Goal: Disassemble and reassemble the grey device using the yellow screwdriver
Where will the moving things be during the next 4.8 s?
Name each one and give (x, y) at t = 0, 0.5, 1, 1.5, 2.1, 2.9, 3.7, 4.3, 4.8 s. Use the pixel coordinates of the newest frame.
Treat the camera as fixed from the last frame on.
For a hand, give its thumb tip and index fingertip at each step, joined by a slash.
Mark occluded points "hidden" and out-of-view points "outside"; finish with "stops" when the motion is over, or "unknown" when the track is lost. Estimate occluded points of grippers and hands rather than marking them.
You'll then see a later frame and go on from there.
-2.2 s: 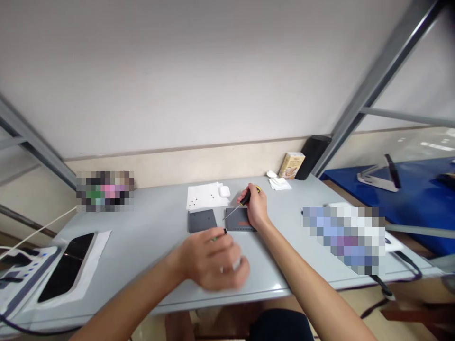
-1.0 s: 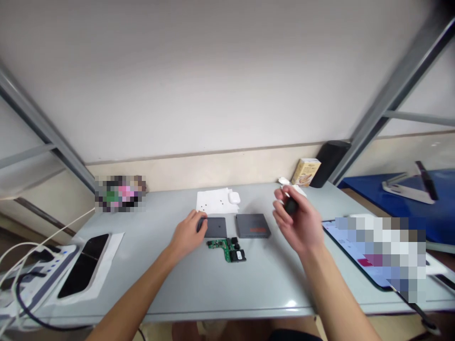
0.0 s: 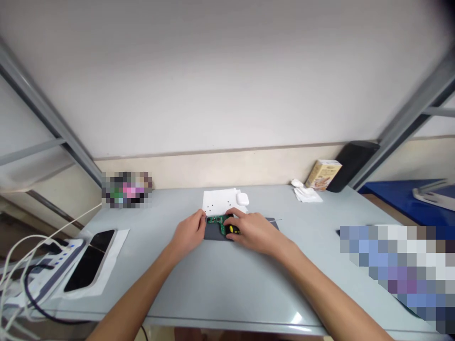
yellow and black screwdriver: (235, 229) (237, 232) (237, 232) (236, 233) (250, 218) (249, 203) (250, 204) (249, 208) (247, 209)
green circuit board: (221, 224) (220, 226) (221, 225) (221, 225) (225, 228) stops
left hand: (203, 218)/(204, 223) (203, 219)/(205, 222) (204, 222)/(206, 223) (205, 222)/(207, 222) (204, 224)/(206, 224) (228, 239)/(231, 221) (225, 238)/(228, 222) (214, 222)/(217, 222) (215, 222)/(216, 220)
right hand: (231, 233)/(227, 227) (228, 237)/(225, 230) (229, 237)/(225, 230) (229, 239)/(224, 229) (239, 212)/(236, 216) (250, 196)/(248, 203) (259, 192)/(252, 202) (259, 190)/(250, 204) (257, 192)/(249, 206)

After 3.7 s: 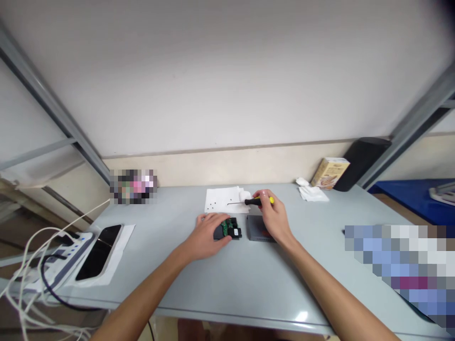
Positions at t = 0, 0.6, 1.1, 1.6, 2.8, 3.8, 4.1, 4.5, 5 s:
yellow and black screwdriver: (253, 202) (251, 205) (250, 207) (251, 207) (249, 208) (258, 201) (249, 207) (245, 209) (245, 209)
left hand: (228, 235)/(231, 219) (217, 219)/(220, 219) (217, 219)/(219, 217) (216, 217)/(220, 218) (217, 219)/(219, 220) (236, 232)/(236, 213) (235, 240)/(237, 216) (233, 237)/(238, 220) (234, 236)/(238, 221)
right hand: (262, 190)/(255, 200) (262, 188)/(253, 202) (260, 190)/(252, 203) (261, 190)/(253, 203) (259, 192)/(252, 205) (263, 190)/(259, 190) (251, 199)/(249, 196) (246, 202)/(245, 198) (245, 203)/(243, 199)

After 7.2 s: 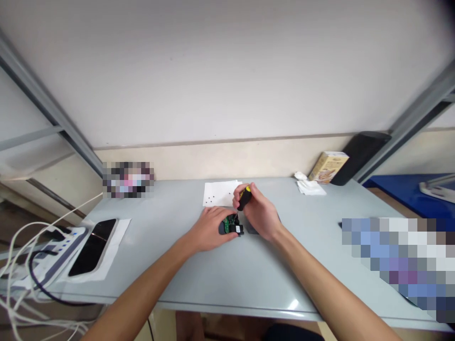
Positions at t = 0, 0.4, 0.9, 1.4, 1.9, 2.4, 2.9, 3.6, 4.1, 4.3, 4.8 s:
yellow and black screwdriver: (244, 200) (245, 202) (245, 199) (252, 198) (251, 200) (258, 197) (254, 189) (250, 189) (248, 190) (246, 192) (245, 194)
left hand: (236, 235)/(237, 216) (237, 234)/(235, 220) (236, 235)/(232, 226) (237, 234)/(233, 227) (237, 234)/(232, 227) (238, 233)/(234, 226) (237, 234)/(233, 226) (220, 210)/(225, 207) (214, 204)/(216, 200) (216, 205)/(217, 204) (213, 205)/(215, 205)
right hand: (253, 182)/(237, 190) (243, 191)/(244, 198) (250, 181)/(245, 191) (248, 184)/(247, 187) (245, 185)/(250, 194) (266, 177)/(261, 191) (262, 178)/(258, 187) (253, 181)/(252, 186) (256, 180)/(252, 186) (254, 181)/(250, 188) (253, 182)/(249, 190)

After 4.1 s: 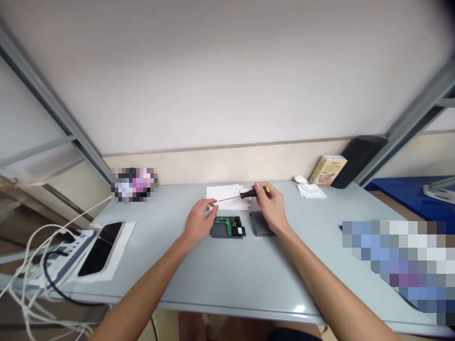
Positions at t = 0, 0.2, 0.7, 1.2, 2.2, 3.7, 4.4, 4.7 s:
yellow and black screwdriver: (248, 193) (246, 196) (245, 197) (248, 197) (247, 193) (236, 200) (231, 201) (220, 199)
left hand: (216, 207)/(217, 204) (218, 208)/(218, 207) (215, 208)/(217, 208) (219, 209)/(220, 211) (218, 208)/(223, 209) (215, 208)/(218, 218) (219, 210)/(219, 221) (218, 210)/(217, 222)
right hand: (256, 184)/(252, 190) (254, 185)/(250, 192) (253, 186)/(249, 194) (255, 183)/(252, 192) (255, 183)/(253, 185) (238, 195)/(238, 187) (232, 198)/(229, 190) (218, 198)/(217, 195)

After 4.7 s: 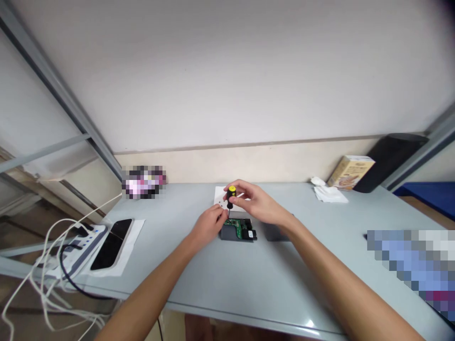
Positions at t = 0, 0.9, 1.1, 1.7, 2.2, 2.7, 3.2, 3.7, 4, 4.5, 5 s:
yellow and black screwdriver: (231, 200) (239, 202) (236, 199) (237, 201) (240, 201) (242, 204) (241, 204) (241, 203) (243, 206) (238, 204) (243, 204)
right hand: (229, 199)/(227, 196) (246, 179)/(242, 188) (243, 181)/(234, 189) (239, 186)/(238, 188) (247, 183)/(235, 189) (238, 190)/(239, 196) (239, 191)/(243, 196) (246, 188)/(241, 194) (239, 191)/(238, 201) (242, 189)/(236, 197) (245, 186)/(240, 191)

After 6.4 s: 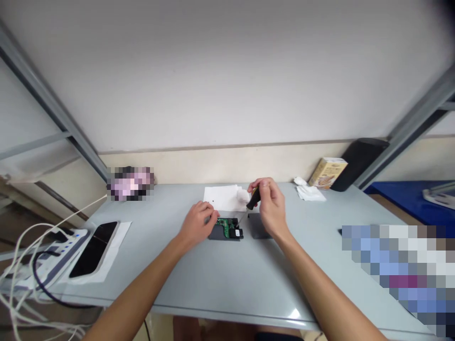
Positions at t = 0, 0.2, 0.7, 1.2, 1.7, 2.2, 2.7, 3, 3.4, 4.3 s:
yellow and black screwdriver: (253, 201) (244, 202) (241, 204) (235, 212) (239, 206) (237, 207) (242, 206) stops
left hand: (216, 212)/(219, 220) (223, 221)/(228, 222) (226, 228)/(231, 225) (232, 239)/(235, 224) (233, 239)/(234, 224) (233, 238)/(233, 225) (232, 238)/(233, 226) (232, 238)/(233, 225) (232, 238)/(232, 228) (232, 239)/(232, 230)
right hand: (262, 180)/(253, 189) (247, 187)/(243, 195) (240, 191)/(238, 198) (231, 203)/(228, 209) (236, 195)/(236, 202) (236, 195)/(232, 201) (239, 192)/(240, 200) (247, 187)/(237, 193) (244, 188)/(244, 195) (247, 190)/(246, 193)

